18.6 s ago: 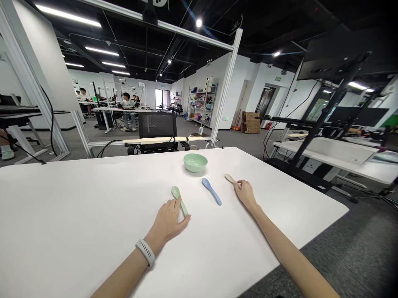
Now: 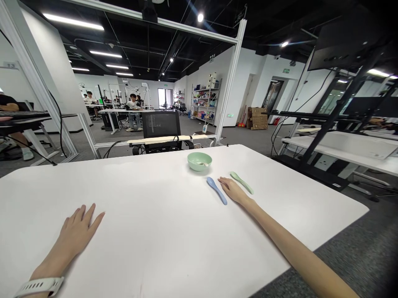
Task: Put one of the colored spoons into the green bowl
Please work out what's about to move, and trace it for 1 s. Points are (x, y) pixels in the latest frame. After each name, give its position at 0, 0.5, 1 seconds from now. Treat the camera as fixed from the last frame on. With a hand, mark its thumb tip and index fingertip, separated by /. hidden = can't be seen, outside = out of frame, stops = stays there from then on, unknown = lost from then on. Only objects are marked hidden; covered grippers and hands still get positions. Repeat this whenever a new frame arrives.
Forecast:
right hand: (221, 183)/(216, 181) (218, 163)/(213, 162) (200, 163)/(203, 165)

